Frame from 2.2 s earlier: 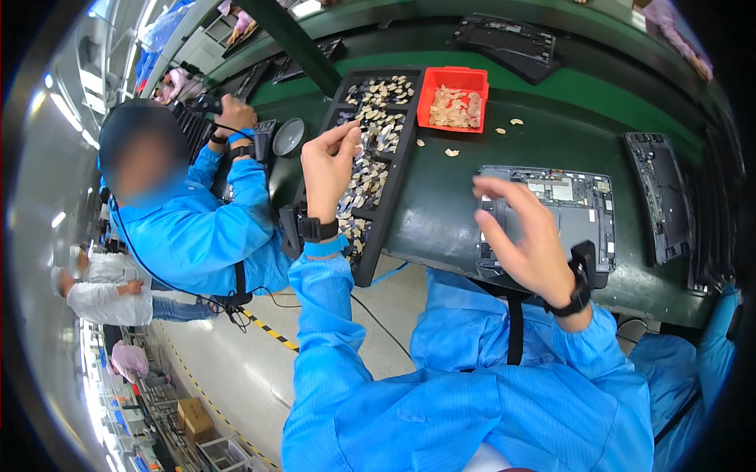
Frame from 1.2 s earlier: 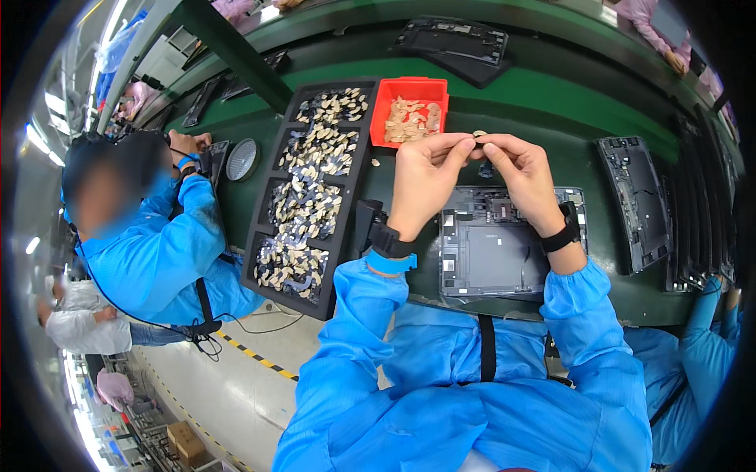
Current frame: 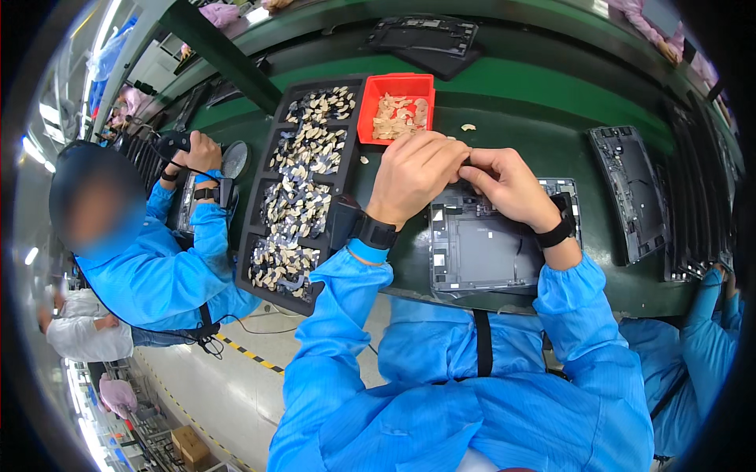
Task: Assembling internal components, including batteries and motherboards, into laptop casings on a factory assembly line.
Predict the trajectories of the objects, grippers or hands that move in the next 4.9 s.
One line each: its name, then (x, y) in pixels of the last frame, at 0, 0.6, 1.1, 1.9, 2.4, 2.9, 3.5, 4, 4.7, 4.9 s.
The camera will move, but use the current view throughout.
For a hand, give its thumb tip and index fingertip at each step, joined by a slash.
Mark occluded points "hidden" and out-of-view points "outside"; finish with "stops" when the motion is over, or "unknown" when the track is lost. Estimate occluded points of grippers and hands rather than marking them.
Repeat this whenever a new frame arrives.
dark gray laptop casing with circuit board: (501, 238) (501, 238) (518, 278) (508, 280) (508, 279) (508, 280) (511, 279) (525, 273) stops
small curved black flex cable: (468, 159) (494, 142) (571, 230) (541, 241) (540, 242) (550, 241) (553, 240) (578, 245) stops
left hand: (458, 161)/(463, 149) (492, 159)/(498, 170) (517, 261)/(538, 224) (514, 273)/(527, 245) (514, 270)/(526, 244) (524, 262)/(532, 239) (520, 262)/(536, 237) (566, 262)/(577, 234) (557, 261)/(566, 248) (559, 256)/(569, 244)
right hand: (464, 173)/(456, 175) (516, 158)/(497, 143) (576, 229)/(572, 227) (546, 240)/(545, 243) (545, 237)/(544, 242) (559, 232)/(556, 215) (563, 236)/(567, 220) (580, 236)/(588, 213) (575, 248)/(577, 235) (576, 248)/(576, 237)

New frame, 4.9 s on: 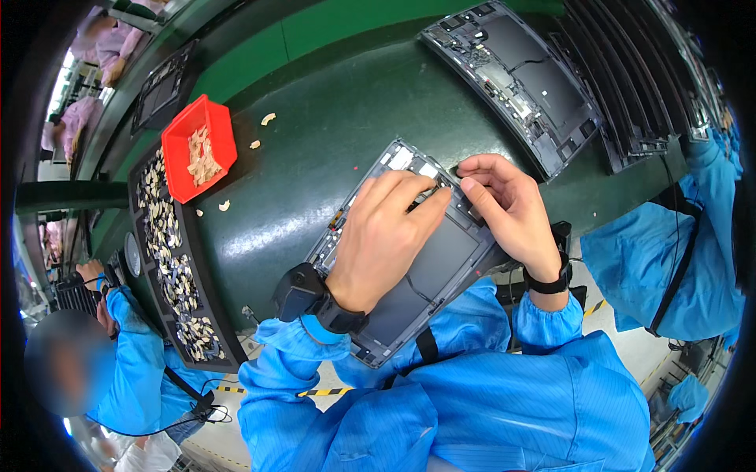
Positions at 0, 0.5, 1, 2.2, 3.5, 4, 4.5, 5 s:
dark gray laptop casing with circuit board: (404, 251) (404, 251) (404, 251) (404, 253) (270, 6) (174, 76) stops
dark gray laptop casing with circuit board: hidden hidden hidden hidden (660, 31) outside outside (341, 194)
small curved black flex cable: (249, 314) (249, 314) (249, 314) (249, 314) (249, 314) (229, 314) (285, 344) (374, 378)
left hand: (438, 213)/(444, 194) (438, 211)/(444, 194) (441, 211)/(443, 195) (451, 213)/(449, 199) (329, 290)/(306, 262) (333, 315)/(314, 291) (281, 309)/(278, 291) (320, 332)/(356, 272)
right hand: (463, 188)/(461, 170) (466, 183)/(462, 168) (465, 182)/(461, 169) (479, 198)/(465, 167) outside outside outside (409, 265)/(401, 274)

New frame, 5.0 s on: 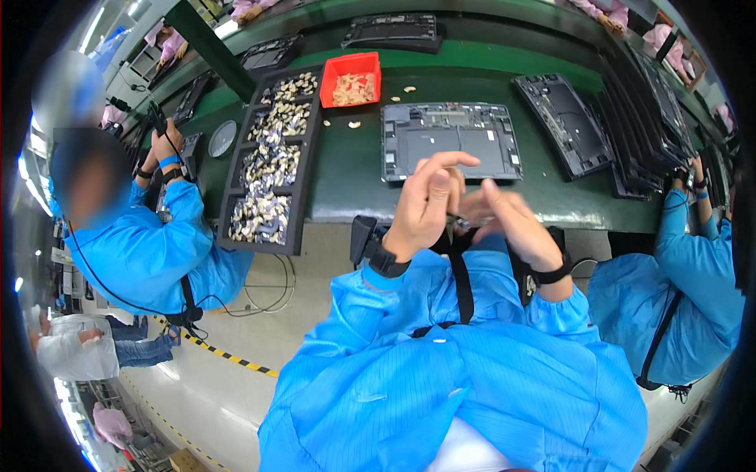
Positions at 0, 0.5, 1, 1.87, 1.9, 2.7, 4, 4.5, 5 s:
dark gray laptop casing with circuit board: (450, 142) (450, 142) (450, 142) (450, 142) (450, 142) (450, 142) (452, 191) stops
small curved black flex cable: (463, 222) (503, 199) (479, 151) (428, 99) (428, 98) (435, 84) (481, 131) stops
left hand: (446, 167)/(468, 157) (480, 188)/(482, 165) (471, 159)/(462, 134) (380, 87)/(369, 73) (375, 82)/(356, 61) (367, 74)/(358, 61) (465, 177)/(476, 156) stops
right hand: (490, 180)/(477, 197) (490, 221)/(471, 222) (482, 170)/(474, 156) (450, 125)/(440, 116) (450, 124)/(441, 116) (454, 113)/(444, 97) (494, 160)/(496, 159) (491, 161)/(491, 162) (489, 161)/(489, 163)

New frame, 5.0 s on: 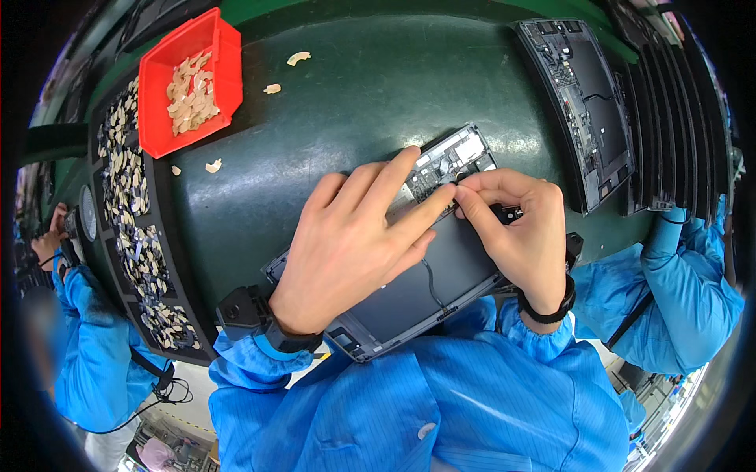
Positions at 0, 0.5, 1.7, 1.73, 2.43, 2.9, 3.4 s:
small curved black flex cable: (456, 186) (455, 190) (470, 194) (474, 194) (510, 178) (500, 183) (490, 174)
left hand: (416, 235)/(442, 194) (411, 233)/(439, 196) (430, 219)/(449, 180) (435, 217)/(454, 177) (473, 222)/(483, 209) (481, 218)/(489, 201) (469, 278)/(478, 205)
right hand: (464, 193)/(462, 190) (465, 192)/(465, 187) (499, 180)/(498, 162) (506, 179)/(505, 160) (518, 182)/(511, 163) (507, 189)/(497, 179) (494, 186)/(499, 181)

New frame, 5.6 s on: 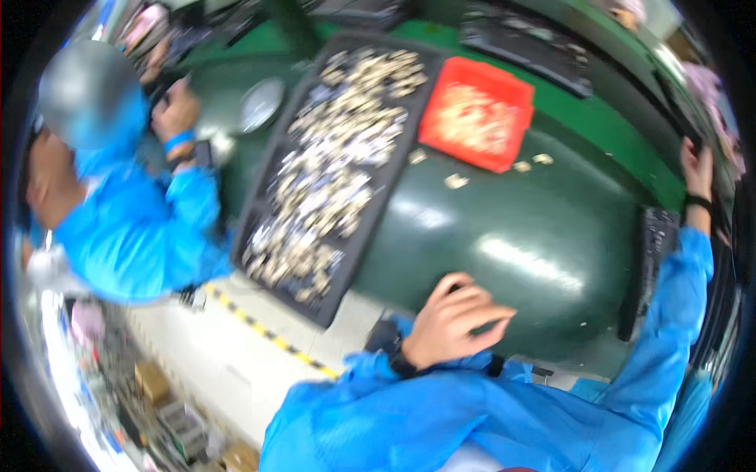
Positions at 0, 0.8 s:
dark gray laptop casing with circuit board: (678, 109) (526, 272)
left hand: (498, 319)/(505, 312) (291, 172)/(290, 166)
right hand: (701, 139)/(696, 133) (533, 336)/(512, 327)

